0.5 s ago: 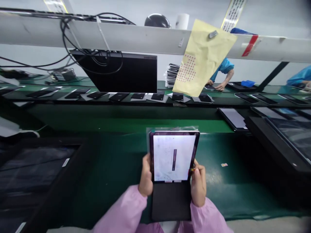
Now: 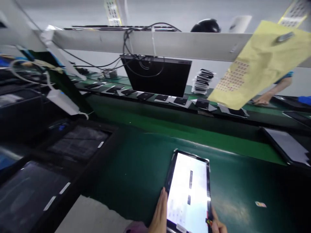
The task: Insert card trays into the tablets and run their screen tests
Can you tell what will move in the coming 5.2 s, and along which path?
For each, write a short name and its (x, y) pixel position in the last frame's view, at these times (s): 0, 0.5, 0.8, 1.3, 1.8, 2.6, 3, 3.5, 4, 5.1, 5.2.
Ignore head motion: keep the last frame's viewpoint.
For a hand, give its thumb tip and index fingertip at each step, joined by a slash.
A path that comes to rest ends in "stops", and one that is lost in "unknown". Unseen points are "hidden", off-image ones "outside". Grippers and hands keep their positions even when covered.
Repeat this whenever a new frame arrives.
black tablet with protective film: (190, 192) (184, 119) (191, 120) stops
black two-slot foam tray: (53, 165) (53, 165) (53, 165) (68, 180) (179, 208) (181, 205) stops
black tablet with two white labels: (24, 197) (24, 197) (24, 197) (40, 210) (153, 196) stops
black tablet with protective film: (78, 141) (78, 141) (78, 141) (97, 151) (210, 211) stops
small card tray with orange card: (181, 156) (160, 132) (151, 122) hidden hidden (219, 184) (225, 186) (233, 209) (206, 232) (210, 215) (218, 210)
left hand: (175, 222)/(166, 189) (175, 135)/(166, 120) (78, 171)/(57, 172) outside (125, 194)/(126, 186) (177, 166)/(177, 164) (177, 168)/(176, 163) (178, 168)/(178, 164) (147, 180)/(149, 173) (163, 191)/(165, 180) (164, 190)/(167, 179)

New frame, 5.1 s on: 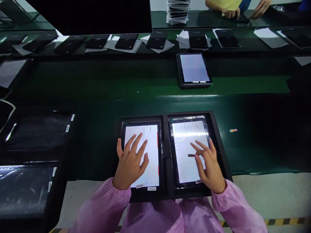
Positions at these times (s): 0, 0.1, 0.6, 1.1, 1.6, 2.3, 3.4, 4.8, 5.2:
black tablet with two white labels: (141, 155) (141, 155) (141, 155) (141, 155) (141, 155) (141, 155) (112, 172) (98, 176) (113, 168)
small card tray with orange card: (192, 155) (199, 149) (207, 138) (203, 134) (200, 136) (199, 136) (125, 137) (99, 139) (105, 130)
left hand: (147, 153)/(148, 142) (148, 151)/(149, 141) (157, 154)/(159, 143) (133, 144)/(136, 137) (144, 140)/(148, 130) (147, 140)/(149, 131) (103, 138)/(121, 144) (101, 131)/(97, 137) (112, 123)/(107, 127)
right hand: (195, 157)/(193, 157) (203, 152)/(201, 151) (209, 139)/(209, 140) (206, 135)/(205, 135) (203, 135)/(201, 138) (201, 136)/(200, 138) (127, 135)/(126, 136) (100, 140)/(107, 148) (108, 126)/(116, 122)

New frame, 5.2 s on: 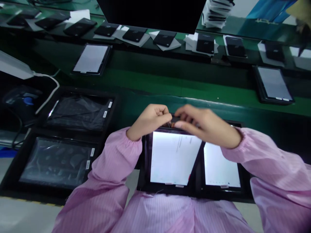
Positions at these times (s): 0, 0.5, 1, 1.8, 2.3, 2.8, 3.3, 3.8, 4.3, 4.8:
black tablet with two white labels: (173, 159) (172, 125) (175, 123) stops
black tablet with protective film: (221, 162) (221, 162) (221, 162) (247, 165) (247, 170) (242, 170) (250, 175) (248, 175) (243, 174) (221, 136)
small card tray with orange card: (173, 124) (170, 95) stops
small card tray with orange card: (259, 144) (259, 144) (273, 142) outside outside (293, 147) (272, 151) (265, 155) (256, 151) (223, 102)
left hand: (170, 119)/(166, 121) (169, 88)/(166, 92) (203, 105)/(201, 109) (252, 133)/(258, 139) (271, 148)/(282, 151) (283, 154)/(285, 151) (270, 147)/(273, 145) (271, 148)/(280, 149) (264, 144)/(265, 141) (226, 92)/(223, 91)
right hand: (179, 122)/(179, 118) (182, 160)/(176, 150) (245, 143)/(240, 137) outside outside outside (303, 153)/(302, 155) (299, 157)/(292, 163) (288, 153)/(288, 160) (243, 88)/(232, 98)

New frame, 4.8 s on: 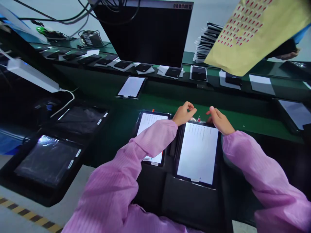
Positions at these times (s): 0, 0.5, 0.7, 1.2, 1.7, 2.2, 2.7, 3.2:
small card tray with orange card: (153, 111) (153, 111) (153, 111) (155, 112) (156, 111) (192, 102) (209, 122) hidden
left hand: (195, 111)/(192, 110) (138, 169)/(132, 139) (137, 162)/(132, 139) (137, 163)/(131, 139) (137, 162)/(131, 139) (137, 161)/(131, 139) (178, 178)/(178, 148) (180, 175)/(174, 145)
right hand: (209, 109)/(206, 117) (151, 111)/(154, 112) (150, 112)/(155, 112) (153, 111)/(155, 112) (158, 109)/(159, 110) (189, 103)/(191, 105) (209, 122)/(211, 122) (193, 118)/(197, 120)

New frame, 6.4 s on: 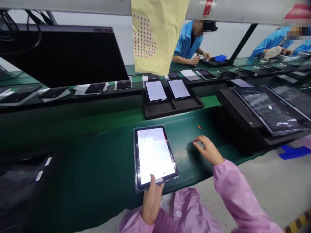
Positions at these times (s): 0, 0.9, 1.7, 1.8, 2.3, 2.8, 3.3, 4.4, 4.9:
black tablet with protective film: hidden (160, 155) (149, 167) (147, 165) (140, 158) (147, 163) (148, 164) (151, 171) (150, 169)
small card tray with orange card: (195, 140) (171, 139) (168, 146) (171, 148) (186, 140) (175, 132) (168, 126) (172, 132) (171, 130)
right hand: (196, 140)/(196, 140) (174, 132)/(175, 136) (172, 143)/(172, 145) (172, 144)/(173, 146) (189, 139)/(190, 140) (184, 134)/(179, 134) (175, 124)/(173, 126) (177, 128)/(177, 131) (177, 127)/(177, 129)

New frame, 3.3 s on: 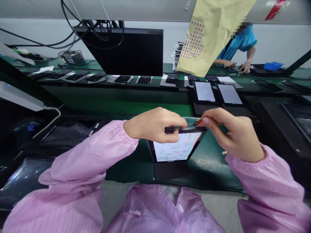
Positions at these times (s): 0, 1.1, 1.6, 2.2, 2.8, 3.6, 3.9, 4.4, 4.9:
black tablet with protective film: (176, 145) (177, 149) (176, 148) (179, 148) (176, 148) (167, 145) (167, 145) (175, 140) (175, 140)
small card tray with orange card: (198, 122) (201, 127) (200, 125) (204, 128) (179, 129) (170, 130) (171, 131) (172, 120) (169, 120)
left hand: (174, 131)/(179, 134) (182, 133)/(178, 136) (174, 128)/(181, 134) (184, 134)/(183, 137) (177, 128)/(166, 131) (167, 127)/(159, 133) (166, 126)/(158, 131) (166, 115)/(161, 119) (165, 114)/(159, 119)
right hand: (205, 121)/(203, 122) (206, 125)/(206, 128) (207, 124)/(206, 126) (211, 126)/(212, 130) (185, 128)/(186, 131) (173, 129)/(177, 132) (176, 130)/(178, 136) (201, 133)/(218, 117) (189, 134)/(210, 115)

